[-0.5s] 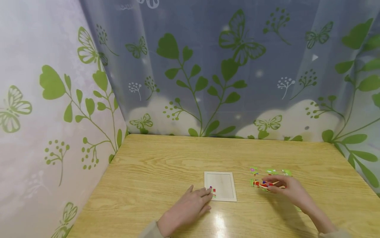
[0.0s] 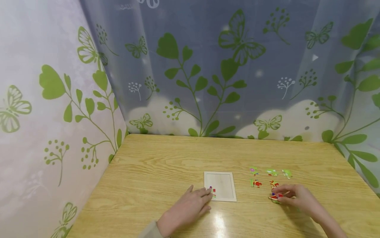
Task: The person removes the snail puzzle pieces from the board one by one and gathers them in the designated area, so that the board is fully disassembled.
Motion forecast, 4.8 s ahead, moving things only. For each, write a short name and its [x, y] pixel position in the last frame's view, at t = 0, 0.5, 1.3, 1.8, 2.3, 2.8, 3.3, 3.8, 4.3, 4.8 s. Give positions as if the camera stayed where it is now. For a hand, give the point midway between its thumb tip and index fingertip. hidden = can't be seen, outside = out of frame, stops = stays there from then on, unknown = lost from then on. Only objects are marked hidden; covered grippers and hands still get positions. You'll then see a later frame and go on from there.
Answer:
green corner puzzle piece with red and purple marks: [213, 192] [213, 192] [213, 192] [213, 192] [213, 192] [213, 192] [213, 192] [211, 193] [211, 191] [217, 184]
right hand: [270, 191] [272, 197] [261, 177] [242, 171] [225, 174] [215, 177] [211, 180] [211, 182] [209, 182] [214, 176]

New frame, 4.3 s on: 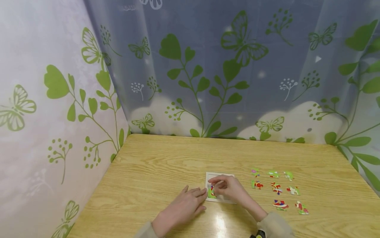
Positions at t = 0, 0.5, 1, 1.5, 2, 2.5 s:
green corner puzzle piece with red and purple marks: [212, 192] [218, 184] [232, 180] [252, 182] [259, 196] [258, 198]
right hand: [210, 183] [215, 176] [230, 172] [248, 175] [254, 189] [253, 191]

